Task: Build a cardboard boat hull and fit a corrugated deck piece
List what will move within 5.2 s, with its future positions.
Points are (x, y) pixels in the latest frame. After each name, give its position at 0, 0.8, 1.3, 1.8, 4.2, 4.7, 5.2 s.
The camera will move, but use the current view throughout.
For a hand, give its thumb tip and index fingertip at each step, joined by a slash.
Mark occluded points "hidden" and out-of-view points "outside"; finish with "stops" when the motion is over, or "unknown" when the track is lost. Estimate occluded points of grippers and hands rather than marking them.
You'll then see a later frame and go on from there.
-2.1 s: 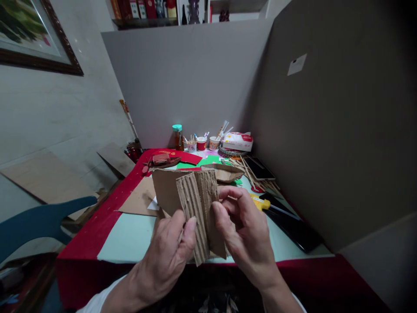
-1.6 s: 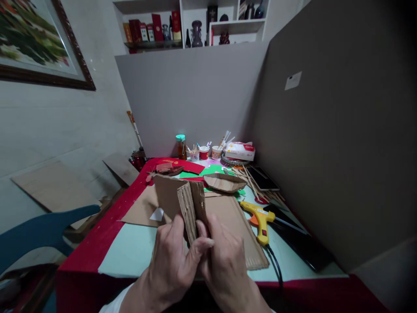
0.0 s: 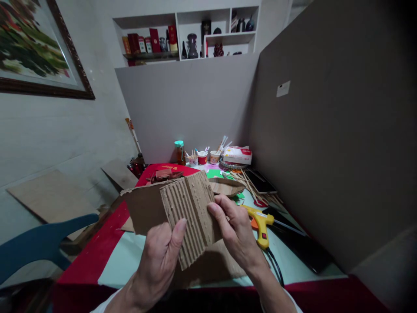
corrugated cardboard sheet: (177, 217) (170, 206) (163, 219) (152, 225) (117, 233) (168, 224) hidden
smooth brown cardboard liner: (205, 204) (189, 197) (191, 202) (203, 194) (230, 175) (237, 175) (237, 175)
left hand: (177, 223)/(179, 249) (176, 206)/(178, 203) (174, 208)/(175, 216) (138, 215)/(141, 217) (104, 194)/(113, 188) (145, 193)/(150, 185) unknown
right hand: (211, 202)/(213, 216) (191, 202)/(187, 209) (198, 191)/(196, 202) (217, 170)/(215, 179) (235, 175)/(238, 164) (201, 222)/(205, 220) unknown

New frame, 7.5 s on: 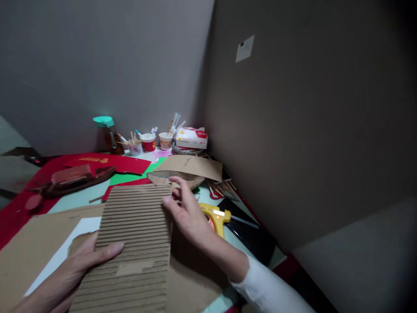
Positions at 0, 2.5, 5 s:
corrugated cardboard sheet: (134, 248) (53, 296) (113, 267)
left hand: (129, 248)/(126, 216) (42, 263)/(57, 230) outside/(21, 235)

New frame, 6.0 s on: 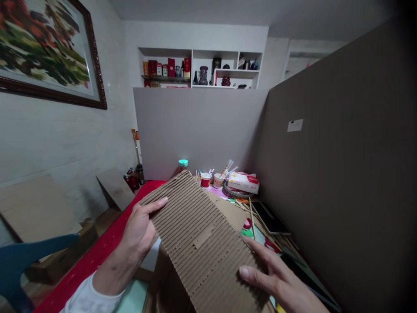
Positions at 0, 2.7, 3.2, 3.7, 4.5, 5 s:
corrugated cardboard sheet: (201, 239) hidden (142, 233) (146, 236) (153, 240) (159, 244)
smooth brown cardboard liner: (233, 213) (219, 206) (223, 195) (227, 199) stops
large red-handled scissors: hidden hidden (237, 218) (235, 221) (244, 222) (243, 243)
pink paper piece: hidden hidden (223, 211) (223, 211) (231, 221) (241, 227)
right hand: (243, 262)/(237, 237) (240, 232)/(240, 223) (241, 208)/(242, 203) (240, 223)/(240, 216) (249, 224)/(249, 224) (242, 261)/(228, 244)

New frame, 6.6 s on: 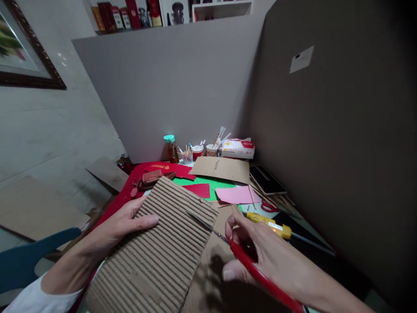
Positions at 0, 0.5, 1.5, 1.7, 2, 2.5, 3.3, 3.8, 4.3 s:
corrugated cardboard sheet: (156, 252) (168, 264) (176, 275) (181, 274) (181, 276) (175, 287) (181, 294) (138, 216) (162, 187)
large red-handled scissors: (240, 254) (244, 266) (245, 280) (246, 278) (239, 275) (229, 279) (232, 251) (248, 217) (219, 196)
left hand: (159, 216)/(171, 199) (165, 228)/(178, 211) (178, 246)/(193, 219) (183, 247)/(198, 222) (183, 248)/(197, 221) (185, 256)/(199, 226) (199, 266)/(215, 230) (121, 179)/(129, 175) (125, 180)/(127, 171)
right hand: (216, 270)/(238, 249) (208, 270)/(226, 247) (211, 287)/(217, 236) (213, 297)/(218, 234) (206, 284)/(209, 255) (200, 293)/(194, 259) (201, 248)/(216, 261) (231, 210)/(225, 199) (198, 190)/(204, 185)

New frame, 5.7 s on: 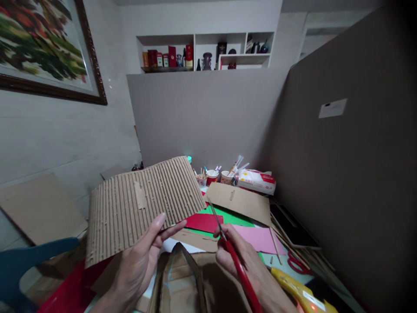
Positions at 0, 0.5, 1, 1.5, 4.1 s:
corrugated cardboard sheet: (143, 207) (154, 214) (155, 214) (152, 217) (159, 222)
large red-handled scissors: (229, 248) (225, 261) (225, 260) (225, 257) hidden
left hand: (168, 216)/(167, 219) (181, 225)/(181, 224) (183, 224)/(182, 226) (180, 223)/(185, 225) (192, 232)/(199, 238)
right hand: (215, 249)/(215, 242) (209, 256)/(210, 250) (208, 252)/(208, 248) (207, 249)/(212, 261) unknown

